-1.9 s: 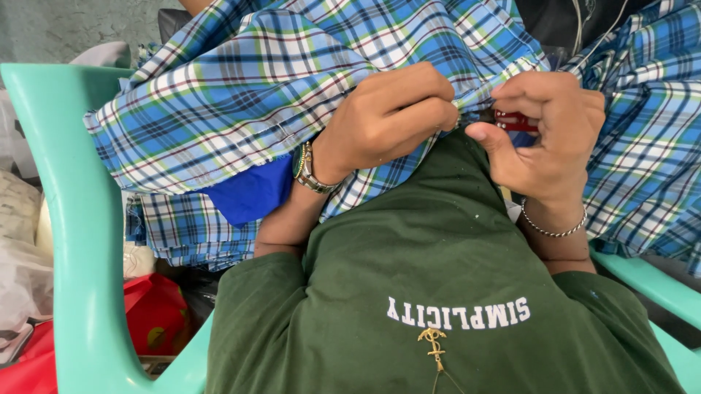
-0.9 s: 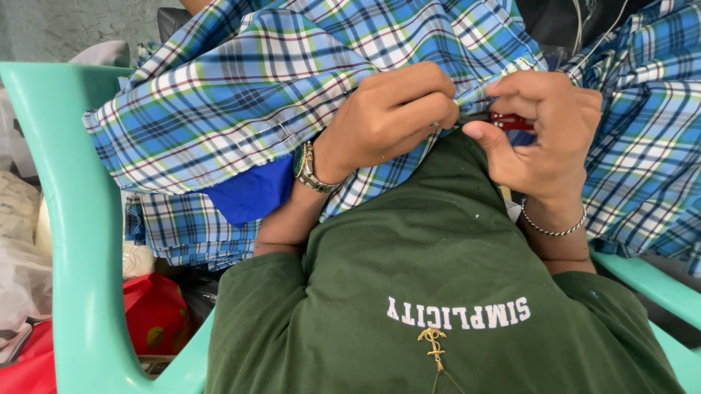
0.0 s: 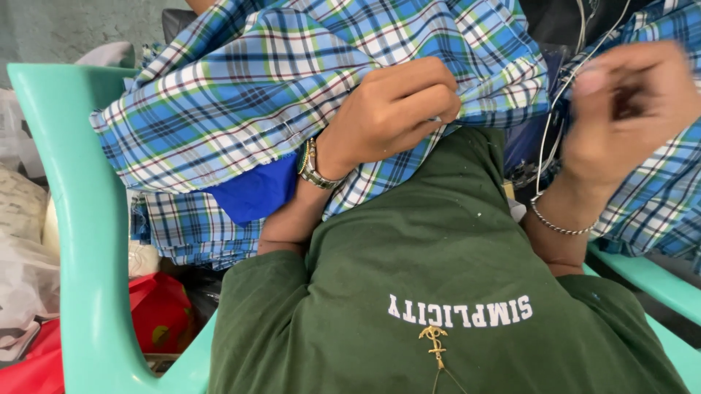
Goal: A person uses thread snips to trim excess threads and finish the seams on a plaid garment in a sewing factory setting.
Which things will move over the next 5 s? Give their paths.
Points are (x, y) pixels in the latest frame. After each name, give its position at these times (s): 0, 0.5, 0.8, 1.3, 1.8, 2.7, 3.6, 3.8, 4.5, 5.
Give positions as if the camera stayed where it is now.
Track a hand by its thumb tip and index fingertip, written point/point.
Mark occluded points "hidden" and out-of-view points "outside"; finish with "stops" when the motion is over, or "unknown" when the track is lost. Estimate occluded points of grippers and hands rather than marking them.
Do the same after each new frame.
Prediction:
blue plaid garment: (322, 93) (321, 89) (323, 91) (390, 87) (345, 81) (323, 82) stops
red thread snips: (629, 101) (526, 117) (550, 123) (618, 125) (562, 106) (550, 95) (520, 93) (519, 92) (513, 96) (531, 91)
left hand: (449, 89)/(440, 115) (461, 103)/(452, 94) (458, 100)/(450, 108) (316, 90)/(366, 106) (273, 48)/(306, 31) (482, 95)/(487, 89) (484, 106)/(484, 96) (483, 107)/(483, 99) (483, 105)/(477, 105) (475, 101)/(471, 97)
right hand: (589, 66)/(594, 67) (482, 96)/(490, 101) (506, 115)/(508, 117) (565, 114)/(569, 116) (535, 93)/(530, 111) (513, 134)/(524, 69) (486, 104)/(514, 76) (481, 108)/(515, 77) (475, 115)/(509, 83) (500, 111)/(518, 65)

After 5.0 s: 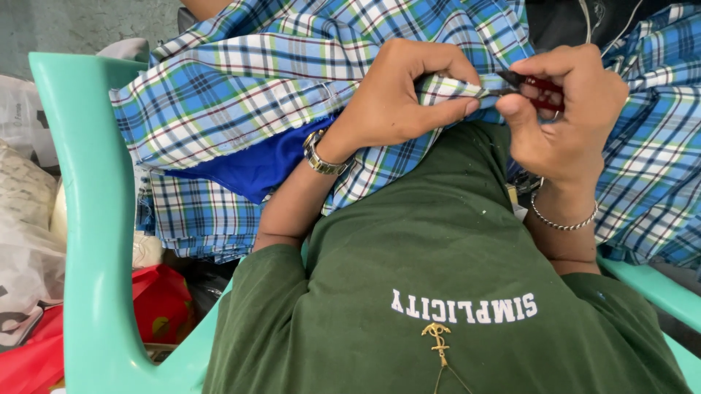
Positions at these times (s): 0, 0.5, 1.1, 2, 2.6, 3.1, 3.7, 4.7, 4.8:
red thread snips: (535, 92) (536, 117) (517, 117) (518, 112) (514, 114) (512, 116) (509, 117) (519, 113) (515, 113)
left hand: (480, 100)/(476, 96) (468, 96)/(427, 120) (466, 93)/(439, 120) (475, 99)/(446, 114) (458, 89)/(449, 110) (464, 89)/(447, 111) (457, 86)/(448, 111) (470, 88)/(445, 111) (477, 89)/(440, 112)
right hand: (503, 111)/(522, 68) (497, 156)/(508, 97) (489, 137)/(517, 91) (485, 134)/(520, 91) (480, 136)/(513, 92) (480, 128)/(512, 96) (479, 137)/(503, 97) (472, 106)/(489, 94) (473, 89)/(484, 99)

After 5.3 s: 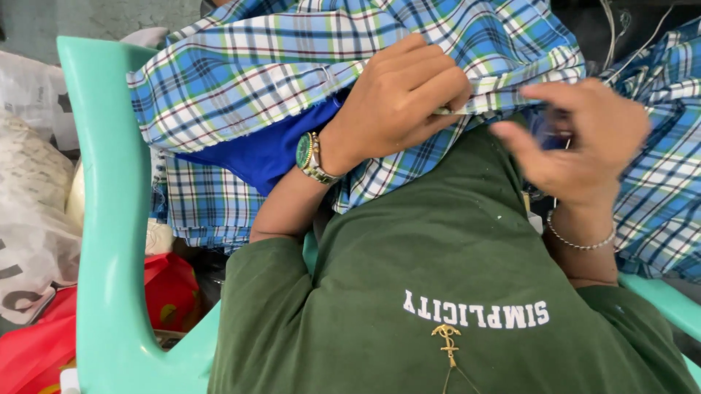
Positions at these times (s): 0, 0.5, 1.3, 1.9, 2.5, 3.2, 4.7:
blue plaid garment: (340, 70) (317, 65) (330, 74) (332, 72) (335, 72) stops
red thread snips: (554, 125) (644, 110) (639, 135) (555, 130) (536, 129) (533, 129) (527, 130)
left hand: (457, 74)/(447, 105) (443, 64)/(413, 90) (425, 84)/(437, 127) (414, 69)/(408, 115) (475, 135)/(414, 119) (472, 126)/(412, 119) (439, 80)/(417, 120)
right hand: (494, 134)/(522, 92) (618, 99)/(608, 105) (564, 142)/(596, 105) (527, 153)/(549, 106) (505, 146)/(526, 109) (508, 140)/(523, 115) (500, 140)/(519, 121)

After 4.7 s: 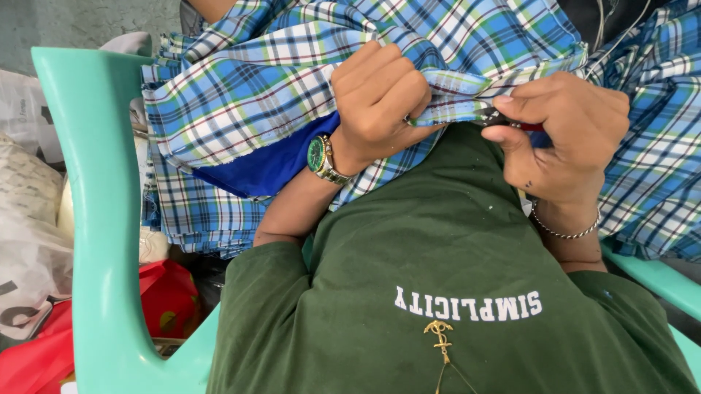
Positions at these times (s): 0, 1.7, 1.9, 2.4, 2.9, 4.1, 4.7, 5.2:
red thread snips: (515, 120) (691, 84) (660, 85) (538, 133) (514, 116) (511, 110) (509, 112) (506, 113)
left hand: (423, 74)/(403, 115) (379, 69)/(385, 107) (380, 69)/(388, 105) (410, 66)/(394, 115) (407, 76)/(403, 112) (393, 70)/(400, 113) (393, 72)/(398, 115) (410, 78)/(408, 113)
right hand: (488, 132)/(507, 111) outside (674, 101)/(628, 57) (496, 96)/(510, 107) (492, 139)/(504, 97) (490, 119)/(494, 96) (487, 122)/(491, 97) (486, 129)/(488, 101)

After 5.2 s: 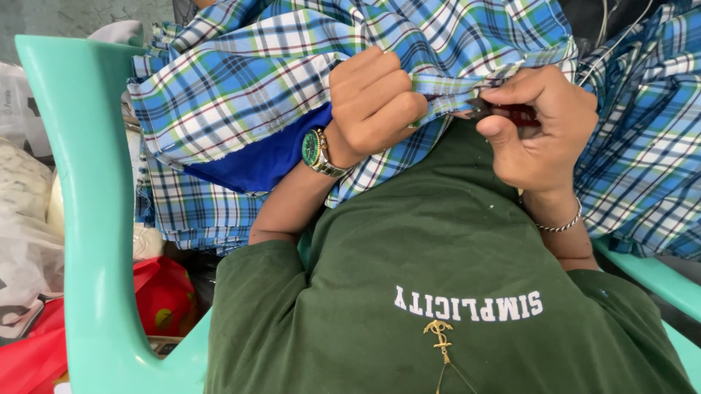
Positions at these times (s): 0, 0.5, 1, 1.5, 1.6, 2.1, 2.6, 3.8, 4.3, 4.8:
blue plaid garment: (315, 70) (317, 70) (317, 71) (317, 71) (318, 71) (317, 71) (319, 69) (318, 67) (326, 51) (523, 38)
red thread snips: (508, 112) (503, 108) (505, 109) (503, 109) (504, 108) (503, 109) (503, 110) (504, 109) (541, 110) (663, 186)
left hand: (411, 75)/(408, 111) (410, 74)/(405, 108) (408, 73)/(404, 107) (413, 76)/(405, 108) (414, 76)/(405, 108) (415, 78)/(406, 107) (419, 77)/(405, 108) (417, 74)/(406, 109) (456, 70)/(436, 86) (565, 62)/(518, 86)
right hand: (487, 128)/(489, 98) (483, 122)/(485, 94) (482, 118)/(486, 97) (481, 115)/(484, 101) (482, 120)/(487, 103) (481, 120)/(483, 101) (479, 125)/(483, 101) (482, 120)/(483, 99) (516, 77)/(511, 91) (659, 135)/(616, 144)

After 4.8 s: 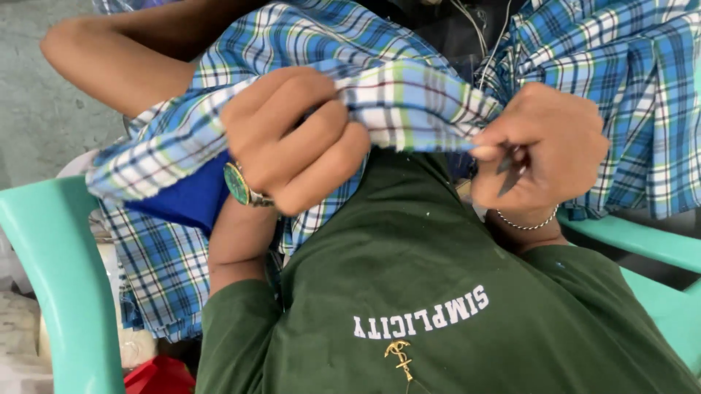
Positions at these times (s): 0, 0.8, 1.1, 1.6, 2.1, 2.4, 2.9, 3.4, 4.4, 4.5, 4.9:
blue plaid garment: (350, 93) (247, 119) (244, 121) (243, 126) (243, 126) (243, 127) (244, 126) (244, 128) stops
red thread snips: (515, 162) (447, 115) (430, 118) (423, 119) (421, 120) (423, 121) (420, 123) (419, 127) stops
left hand: (353, 110)/(353, 128) (343, 110)/(350, 120) (342, 118)/(346, 122) (332, 115)/(343, 122) (325, 110)/(339, 124) (333, 110)/(343, 122) (337, 108)/(341, 125) (345, 113)/(346, 126) (349, 113)/(344, 132) stops
right hand: (488, 127)/(476, 140) (435, 137)/(435, 98) (414, 140)/(416, 105) (406, 139)/(413, 113) (404, 141)/(410, 113) (404, 136)/(414, 115) (401, 144)/(417, 115) (398, 147)/(416, 121) (394, 146)/(415, 123) stops

